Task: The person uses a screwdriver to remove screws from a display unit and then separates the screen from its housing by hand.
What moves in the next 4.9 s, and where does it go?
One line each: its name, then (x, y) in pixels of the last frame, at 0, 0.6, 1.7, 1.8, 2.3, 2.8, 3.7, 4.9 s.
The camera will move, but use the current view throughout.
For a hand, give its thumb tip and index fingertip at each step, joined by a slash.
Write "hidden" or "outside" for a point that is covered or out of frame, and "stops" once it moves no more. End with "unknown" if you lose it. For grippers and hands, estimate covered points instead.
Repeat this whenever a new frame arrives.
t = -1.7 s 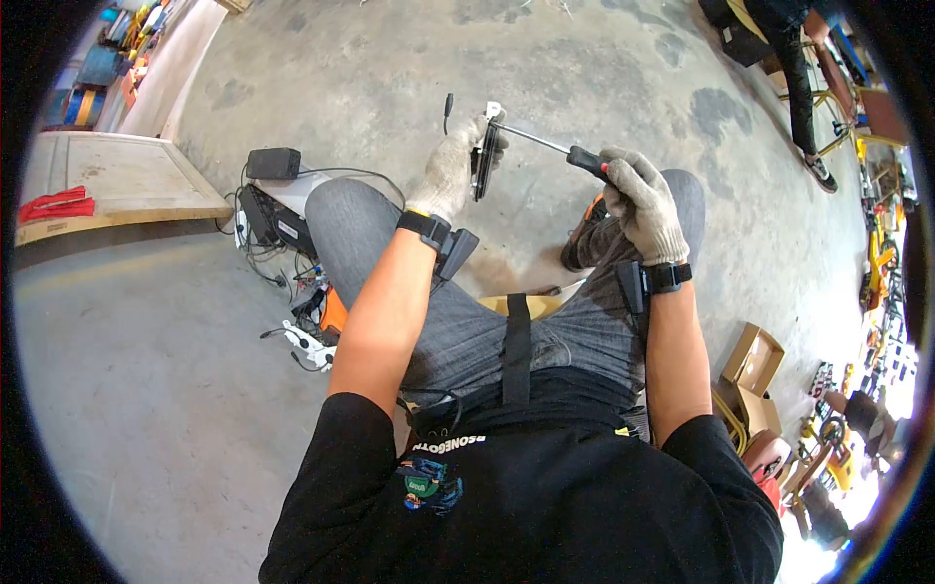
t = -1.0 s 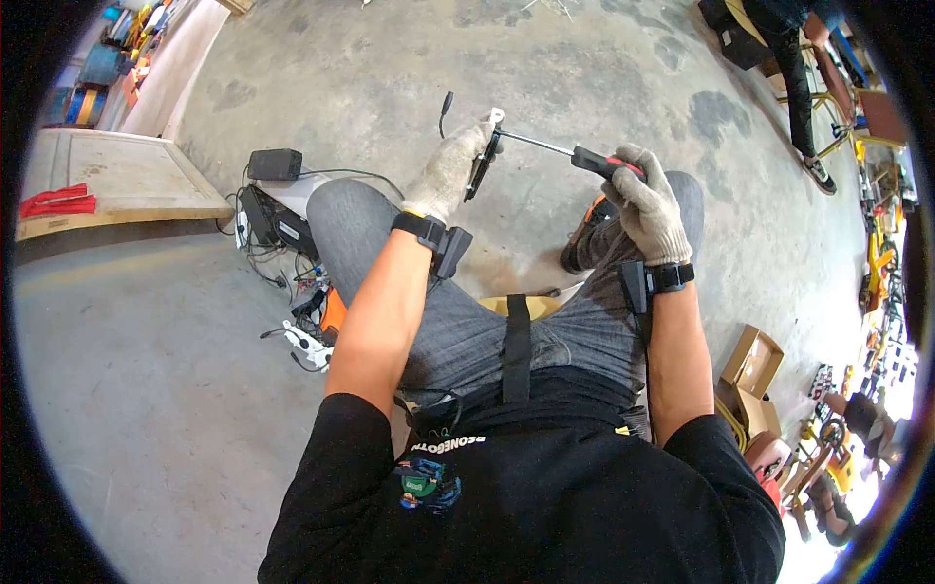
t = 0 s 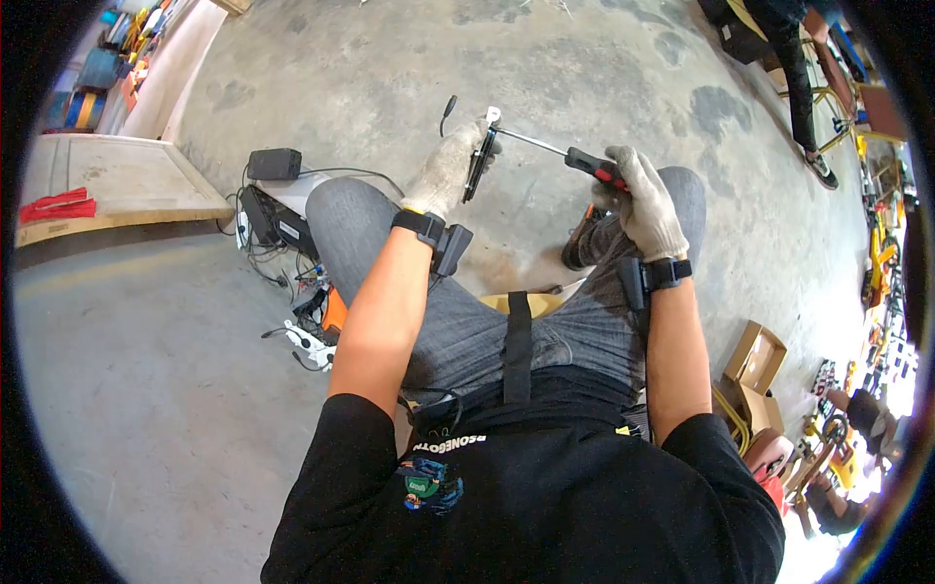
right hand: (623, 156)/(610, 151) (610, 168)/(603, 155) (625, 153)/(614, 144) (605, 172)/(600, 162) (613, 163)/(605, 152) (626, 152)/(611, 146) (624, 154)/(614, 142) (619, 162)/(613, 146)

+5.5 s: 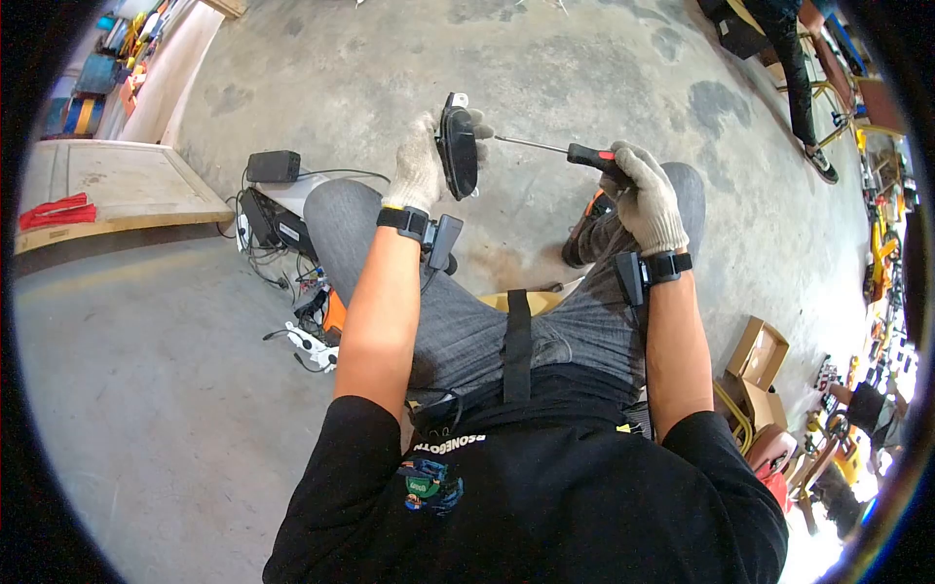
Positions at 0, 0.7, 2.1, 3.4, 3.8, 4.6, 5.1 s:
left hand: (430, 114)/(472, 111) (446, 115)/(484, 122) (446, 112)/(476, 122) (460, 109)/(487, 117) stops
right hand: (626, 150)/(613, 146) (621, 149)/(608, 151) (625, 147)/(610, 146) (604, 156)/(594, 154) (609, 150)/(593, 171) (609, 154)/(597, 149) (612, 152)/(592, 154)

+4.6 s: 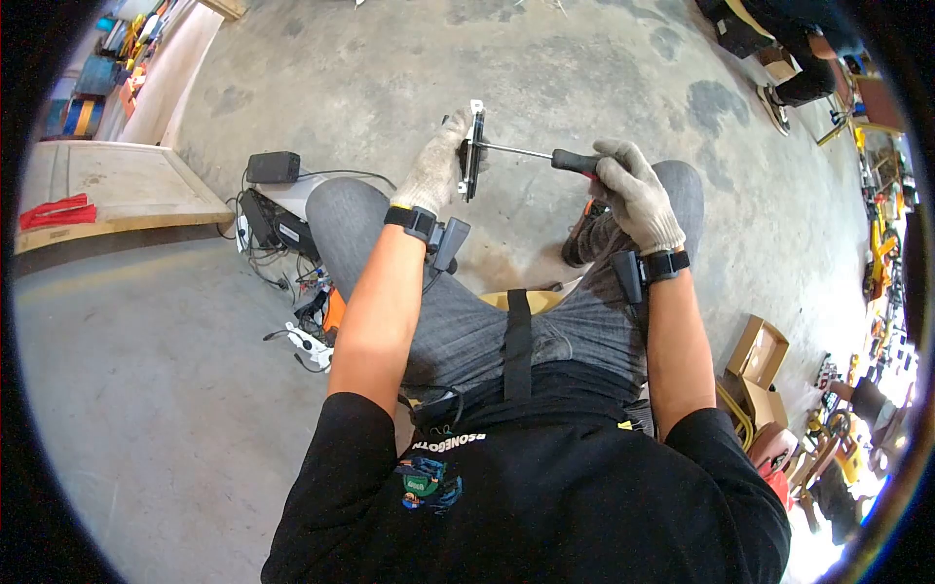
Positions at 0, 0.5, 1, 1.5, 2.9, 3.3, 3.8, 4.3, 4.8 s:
black display unit with silver bracket: (473, 152) (471, 152) (474, 153) (474, 153) (470, 164) (473, 164) (467, 184) (466, 184) (473, 175)
left hand: (461, 109)/(480, 123) (456, 112)/(475, 122) (457, 109)/(477, 125) (459, 113)/(478, 123) (462, 121)/(481, 132) (455, 120)/(473, 131) (458, 138)/(470, 150) (452, 144)/(471, 158) (458, 133)/(478, 147)

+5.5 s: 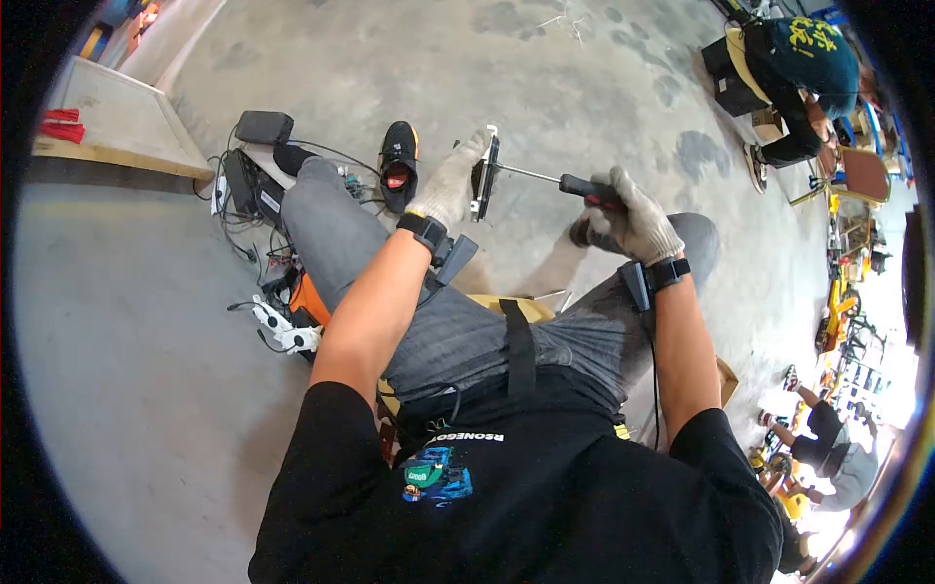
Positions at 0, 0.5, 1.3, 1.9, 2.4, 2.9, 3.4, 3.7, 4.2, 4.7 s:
black display unit with silver bracket: (484, 175) (480, 182) (480, 182) (481, 187) (484, 190) (485, 191) (478, 193) (479, 197) (503, 185) (500, 186)
screwdriver with black and red handle: (571, 184) (562, 190) (564, 183) (562, 192) (566, 193) (568, 191) (567, 188) (573, 181) (593, 184) (590, 187)
left hand: (482, 133)/(491, 149) (479, 148)/(488, 156) (474, 143)/(486, 159) (474, 147)/(487, 162) (481, 152)/(492, 167) (481, 152)/(492, 166) (473, 156)/(483, 165) (476, 152)/(484, 169) (505, 132)/(511, 153) (501, 136)/(504, 156)
right hand: (606, 185)/(595, 180) (602, 180)/(587, 186) (604, 175)/(585, 180) (600, 182)/(583, 195) (599, 186)/(587, 191) (600, 187)/(591, 188) (600, 180)/(589, 182) (610, 176)/(597, 165) (636, 179)/(618, 172) (629, 179)/(612, 177)

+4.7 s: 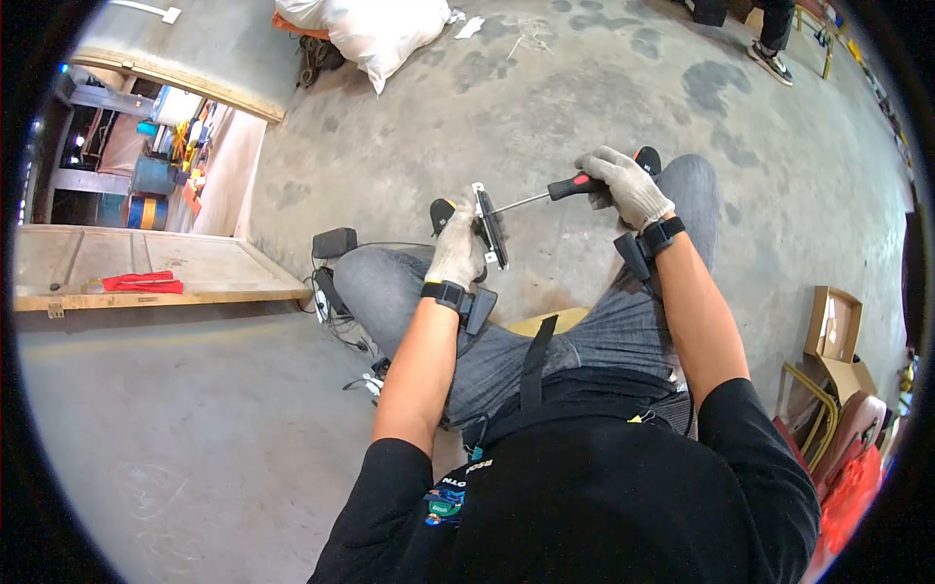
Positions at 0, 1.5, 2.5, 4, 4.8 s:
right hand: (588, 163)/(579, 169) (579, 167)/(574, 178) (578, 169)/(574, 169) (580, 165)/(574, 172) (575, 178)/(577, 187)

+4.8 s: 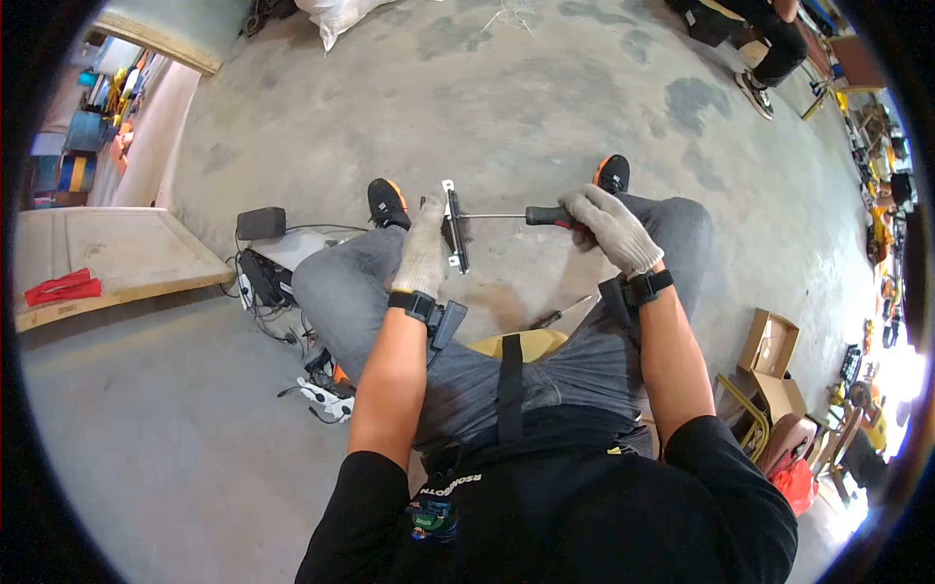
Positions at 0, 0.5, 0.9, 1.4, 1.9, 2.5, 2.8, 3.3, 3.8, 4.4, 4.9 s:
black display unit with silver bracket: (454, 228) (455, 229) (455, 228) (457, 228) (456, 229) (455, 229) (455, 228) (454, 230) (458, 246) (483, 250) (502, 254)
screwdriver with black and red handle: (536, 216) (538, 211) (539, 212) (540, 210) (539, 212) (539, 209) (540, 210) (542, 215) (549, 204) (531, 204) (518, 197)
left hand: (433, 190)/(455, 204) (435, 192)/(457, 206) (433, 192)/(456, 204) (436, 191)/(458, 204) (437, 190)/(456, 204) (439, 189)/(457, 203) (438, 189)/(456, 203) (440, 190)/(456, 204) (457, 204)/(447, 213) (474, 204)/(483, 220) (493, 203)/(505, 217)
right hand: (571, 204)/(565, 209) (576, 200)/(567, 197) (574, 201)/(564, 197) (575, 199)/(567, 190) (573, 201)/(566, 194) (573, 196)/(565, 193) (574, 201)/(567, 195) (577, 196)/(568, 201) (579, 193)/(566, 196) (545, 216)/(535, 213) (518, 233)/(518, 217)

